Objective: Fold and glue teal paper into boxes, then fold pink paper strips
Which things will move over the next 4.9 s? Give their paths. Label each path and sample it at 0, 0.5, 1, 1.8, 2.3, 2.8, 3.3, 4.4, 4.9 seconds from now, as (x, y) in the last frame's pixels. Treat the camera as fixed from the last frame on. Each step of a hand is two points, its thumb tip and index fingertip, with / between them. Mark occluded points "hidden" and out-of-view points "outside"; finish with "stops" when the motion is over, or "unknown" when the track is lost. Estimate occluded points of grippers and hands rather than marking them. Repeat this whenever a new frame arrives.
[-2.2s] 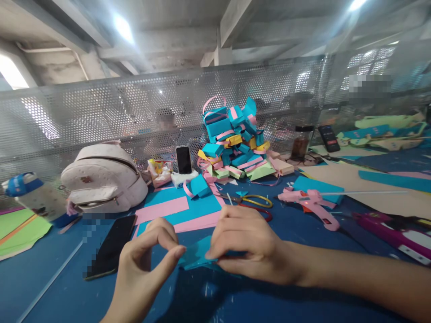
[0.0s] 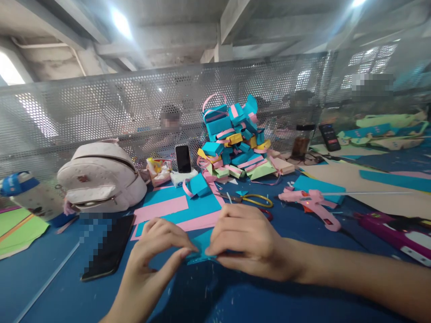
teal paper box: (200, 249) (200, 248) (200, 248) (199, 243) (199, 242) stops
left hand: (192, 246)/(194, 257) (194, 246)/(189, 258) (194, 246)/(188, 258) (190, 242)/(187, 252) (189, 243)/(187, 252) (183, 235)/(182, 236) (184, 238)/(185, 239) (186, 241)/(183, 238) (187, 240)/(184, 245)
right hand: (211, 255)/(211, 257) (212, 256)/(211, 257) (212, 255)/(212, 257) (213, 248)/(211, 250) (212, 248)/(212, 247) (212, 245)/(212, 246) (212, 244)/(211, 245) (212, 247)/(211, 247) (213, 240)/(212, 240)

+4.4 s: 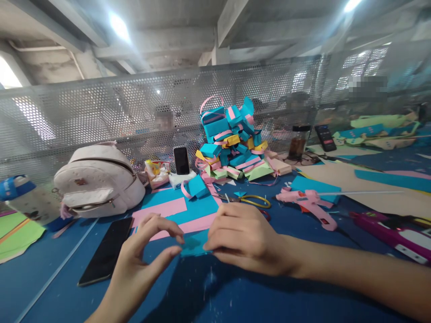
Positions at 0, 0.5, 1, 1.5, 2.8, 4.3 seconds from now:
left hand: (184, 244)/(180, 241) (185, 243)/(181, 248) (179, 241)/(179, 250) (168, 234)/(182, 240) (179, 245)/(186, 250) (173, 239)/(187, 234)

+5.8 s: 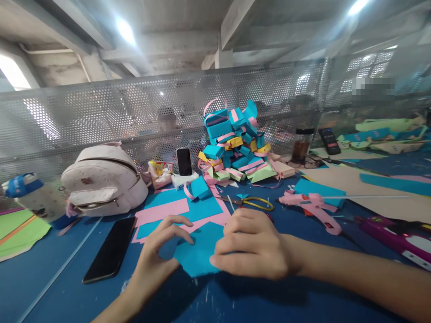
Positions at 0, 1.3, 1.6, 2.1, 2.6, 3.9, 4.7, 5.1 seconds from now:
teal paper box: (201, 250) (198, 271) (198, 280) (199, 282) (198, 280) (196, 273) (196, 272) (195, 260)
left hand: (192, 249)/(192, 246) (194, 258)/(186, 273) (197, 267)/(191, 283) (199, 262)/(194, 278) (198, 263)/(194, 276) (196, 251)/(187, 258) (193, 250)/(187, 259) (188, 259)/(194, 267)
right hand: (219, 258)/(215, 261) (226, 266)/(212, 271) (226, 289)/(216, 290) (224, 289)/(213, 283) (220, 283)/(213, 283) (216, 277)/(218, 275) (224, 261)/(216, 261) (210, 266)/(209, 247)

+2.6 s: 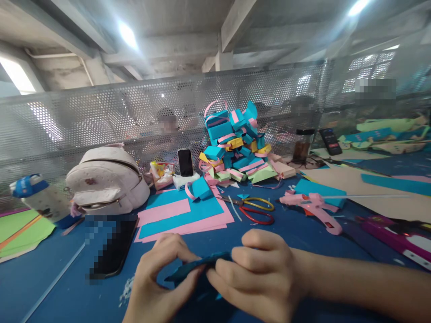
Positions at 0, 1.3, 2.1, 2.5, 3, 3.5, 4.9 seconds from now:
teal paper box: (200, 275) (197, 270) (198, 268) (197, 256) stops
left hand: (200, 259)/(196, 271) (198, 248)/(189, 255) (195, 247)/(189, 256) (190, 256)/(196, 263) (193, 255)/(198, 263) (191, 257)/(195, 266) (186, 252)/(191, 262)
right hand: (221, 279)/(215, 279) (217, 274)/(219, 272) (224, 257)/(216, 257) (211, 262)/(210, 244) (212, 259)/(213, 251) (213, 254)/(216, 253) (211, 254)/(212, 238)

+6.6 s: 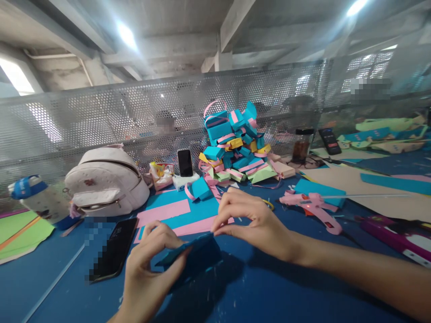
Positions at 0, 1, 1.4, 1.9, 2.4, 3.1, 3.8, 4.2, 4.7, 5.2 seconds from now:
teal paper box: (195, 257) (195, 259) (193, 264) (192, 265) (194, 270) (194, 270) (184, 231) (191, 249) (192, 265) (191, 268)
left hand: (185, 243)/(181, 256) (187, 240)/(178, 257) (190, 240)/(179, 260) (186, 232)/(179, 242) (191, 234)/(186, 239) (190, 232)/(185, 235) (174, 226)/(180, 225) (187, 249)/(203, 245) (193, 258)/(209, 256) (194, 261)/(211, 263)
right hand: (213, 231)/(214, 232) (210, 224)/(212, 227) (207, 231)/(212, 234) (211, 219)/(211, 221) (207, 226)/(213, 230) (205, 228)/(209, 229) (216, 194)/(215, 200) (207, 254)/(199, 242) (207, 255)/(204, 253) (207, 257)/(210, 258)

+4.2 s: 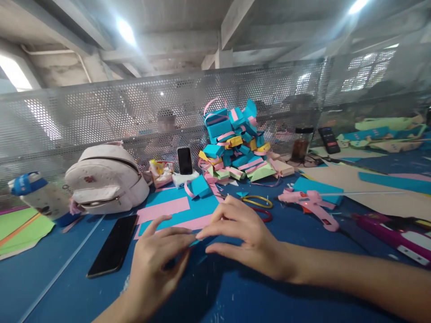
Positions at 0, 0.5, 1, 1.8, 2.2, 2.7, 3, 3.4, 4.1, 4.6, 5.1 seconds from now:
teal paper box: (190, 244) (191, 259) (190, 262) (191, 265) (236, 316) outside outside (220, 316) (217, 316) (224, 314) (223, 312)
left hand: (187, 244)/(202, 240) (192, 253)/(208, 250) (194, 255)/(210, 257) (193, 255)/(211, 254) (219, 291)/(228, 319) (214, 302)/outside (213, 308)/outside (212, 318)/outside (219, 321)/outside (222, 322)/outside (220, 318)/outside
right hand: (206, 249)/(198, 237) (206, 249)/(203, 247) (206, 251)/(209, 252) (207, 249)/(208, 250) (208, 212)/(210, 218) (159, 274)/(162, 271) (138, 286)/(146, 274) (147, 288)/(149, 284) (139, 296)/(144, 285) (137, 274)/(140, 274) (147, 256)/(146, 267)

